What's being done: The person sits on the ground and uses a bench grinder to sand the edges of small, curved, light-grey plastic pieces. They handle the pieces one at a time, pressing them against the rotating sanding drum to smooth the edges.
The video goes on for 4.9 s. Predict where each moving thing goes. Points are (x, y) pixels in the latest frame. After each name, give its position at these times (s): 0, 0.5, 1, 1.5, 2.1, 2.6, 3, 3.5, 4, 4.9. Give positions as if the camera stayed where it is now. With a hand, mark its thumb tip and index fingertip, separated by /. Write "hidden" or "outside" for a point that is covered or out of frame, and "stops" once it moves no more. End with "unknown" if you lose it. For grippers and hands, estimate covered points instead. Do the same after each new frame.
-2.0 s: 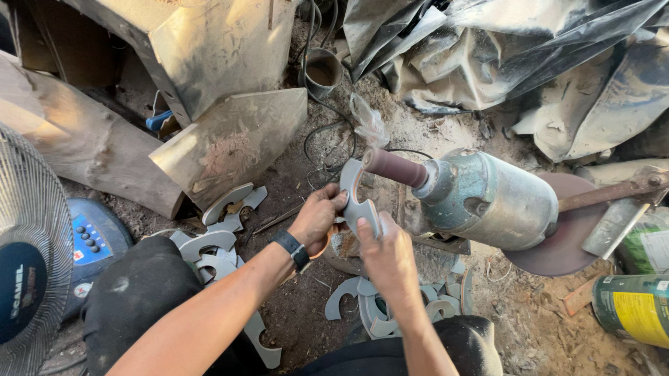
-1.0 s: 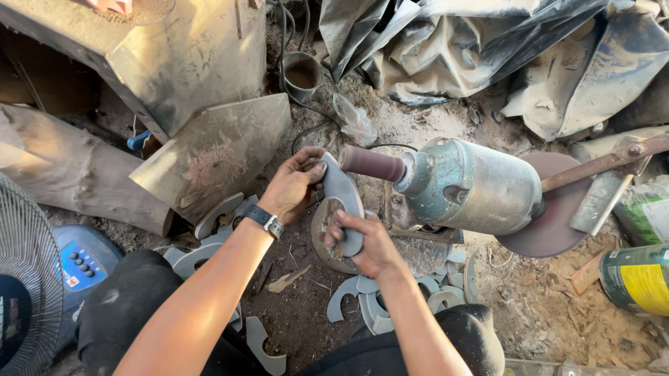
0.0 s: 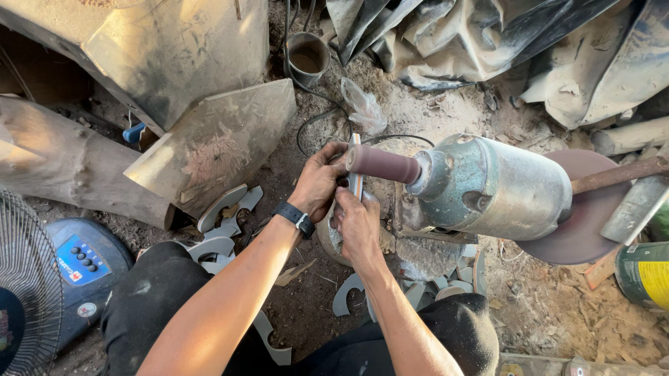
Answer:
curved light-grey plastic piece: (355, 182) (353, 187) (379, 303) (368, 307) hidden hidden hidden hidden hidden hidden
curved light-grey plastic piece: (211, 245) (211, 245) (211, 245) (171, 264) (328, 305) (363, 184) (375, 144) (375, 130) (377, 126) (368, 169)
left hand: (350, 159)/(353, 149) (344, 165)/(348, 157) (238, 228)/(238, 223) (230, 225)/(230, 226) (318, 183)/(317, 174) (337, 165)/(344, 158) (347, 155)/(352, 148) (350, 153)/(358, 144) (351, 155)/(360, 146) (343, 171)/(351, 171)
right hand: (340, 192)/(338, 198) (337, 200)/(335, 206) (388, 312)/(397, 296) (360, 311)/(361, 289) (325, 238)/(314, 243) (332, 186)/(333, 195) (339, 176)/(340, 179) (342, 177)/(347, 174) (343, 175)/(348, 174) (338, 193)/(336, 200)

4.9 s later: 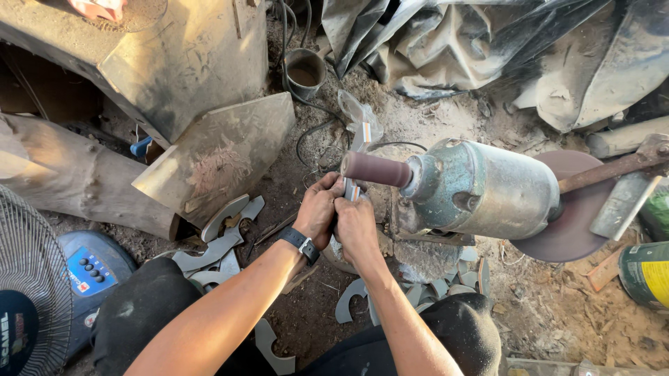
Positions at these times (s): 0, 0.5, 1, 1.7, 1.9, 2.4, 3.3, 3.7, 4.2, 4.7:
curved light-grey plastic piece: (354, 178) (360, 156) (362, 153) (347, 192) (357, 190) (352, 202) (347, 203) (346, 205) (356, 191) (347, 204)
left hand: (342, 180)/(350, 180) (347, 170)/(355, 159) (349, 164)/(355, 157) (339, 168)/(344, 161) (348, 170)/(352, 158) (347, 181)/(354, 175) (340, 184)/(349, 182) (340, 192)/(352, 187) (349, 178)/(357, 166) (344, 195)/(352, 188)
right hand: (339, 201)/(337, 207) (344, 192)/(344, 185) (345, 191)/(343, 184) (342, 215)/(348, 215) (352, 204)/(364, 205) (350, 212)/(359, 217) (345, 214)/(356, 220) (349, 219)/(360, 222) (353, 201)/(360, 194) (351, 216)/(358, 210)

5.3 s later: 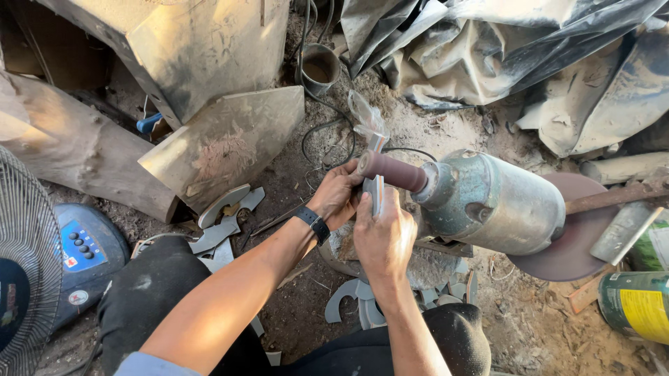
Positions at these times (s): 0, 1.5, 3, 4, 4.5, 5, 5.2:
curved light-grey plastic piece: (373, 180) (353, 186) (361, 180) (388, 304) (345, 295) hidden hidden
curved light-grey plastic piece: (210, 237) (210, 237) (210, 237) (210, 237) (230, 227) (376, 304) (407, 311)
left hand: (363, 174)/(375, 162) (323, 168)/(322, 156) (358, 154)/(363, 149) (224, 222)/(222, 211) (231, 225)/(233, 223) (299, 189)/(295, 181) (304, 209)/(296, 200)
right hand: (366, 193)/(373, 196) (373, 216)/(373, 203) (349, 184)/(347, 191) (384, 319)/(397, 307) (332, 315)/(340, 304) (319, 255)/(325, 253) (357, 222)/(347, 213)

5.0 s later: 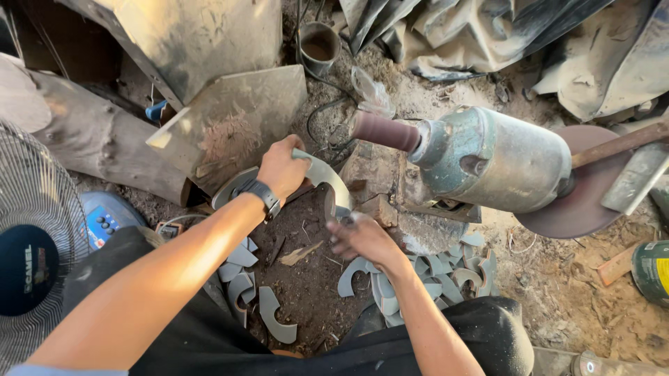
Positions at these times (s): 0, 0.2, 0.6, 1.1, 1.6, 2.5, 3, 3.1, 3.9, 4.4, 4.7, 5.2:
curved light-grey plastic piece: (331, 180) (342, 168) (360, 162) (387, 126) (403, 105) (404, 98) (404, 96) (404, 97) (401, 116) (402, 104) (401, 100) (403, 95)
left hand: (306, 163)/(303, 157) (311, 181)/(303, 173) (332, 188)/(337, 187) (366, 155)/(372, 148) (373, 145)/(379, 139) (375, 138)/(381, 136) (373, 140)/(381, 137) (373, 143)/(381, 139) (371, 155)/(378, 144) (373, 146)/(379, 141) (377, 132)/(384, 128) (375, 136)/(382, 130)
right hand: (328, 223)/(335, 224) (361, 187)/(352, 182) (349, 192)/(342, 195) (359, 172)/(362, 173) (368, 164)/(368, 166) (365, 176)/(367, 166) (369, 166)/(370, 163) (370, 173)/(367, 167) (368, 173)/(369, 178) (372, 177)/(368, 170) (371, 170)/(373, 165) (371, 169)/(369, 163)

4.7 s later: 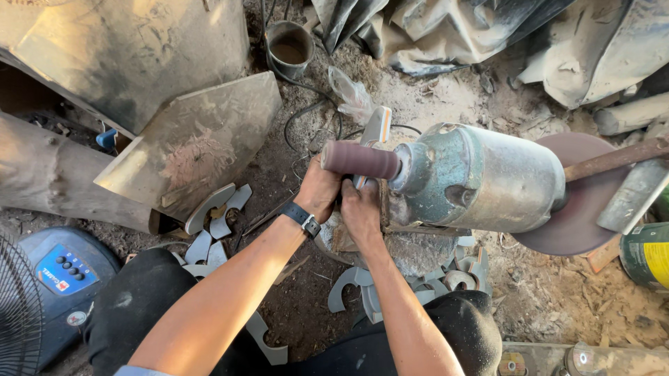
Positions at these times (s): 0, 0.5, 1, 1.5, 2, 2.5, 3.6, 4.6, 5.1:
curved light-grey plastic piece: (369, 149) (368, 149) (351, 201) (369, 183) (359, 195) (358, 203) (364, 196) (361, 195) (358, 205)
left hand: (352, 156)/(359, 150) (350, 160)/(358, 153) (343, 173)/(349, 167) (356, 159)/(365, 154) (350, 171)/(357, 167) (347, 187)/(354, 183) (352, 174)/(361, 165) (350, 173)/(356, 167) (348, 195)/(358, 190)
right hand: (350, 189)/(352, 182) (349, 190)/(347, 183) (347, 222)/(342, 223) (361, 199)/(375, 197) (354, 211)/(365, 215) (353, 225)/(367, 225) (359, 213)/(371, 210) (355, 212)/(367, 217) (356, 223)/(369, 226)

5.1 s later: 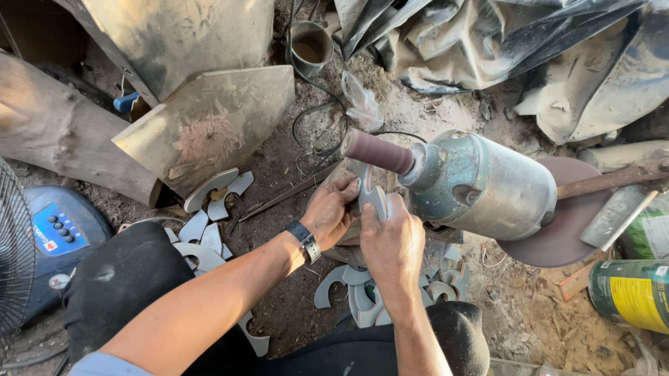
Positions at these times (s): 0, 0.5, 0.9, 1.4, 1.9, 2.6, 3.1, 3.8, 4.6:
curved light-grey plastic piece: (368, 190) (380, 174) (382, 173) (365, 198) (341, 202) (351, 173) (359, 181) (367, 170) (362, 178)
left hand: (356, 183)/(366, 179) (369, 162)/(376, 160) (371, 162)/(380, 159) (354, 192)/(361, 186) (335, 200)/(337, 186) (317, 149)/(320, 139) (347, 160)/(357, 142) (362, 144)/(368, 137) (355, 158)/(361, 142)
right hand: (368, 203)/(379, 208) (372, 186)/(384, 185) (374, 187)/(385, 183) (369, 214)/(375, 215) (370, 209)/(369, 196) (366, 213)/(365, 202) (346, 193)/(343, 201) (354, 171)/(353, 173) (350, 182)/(350, 186)

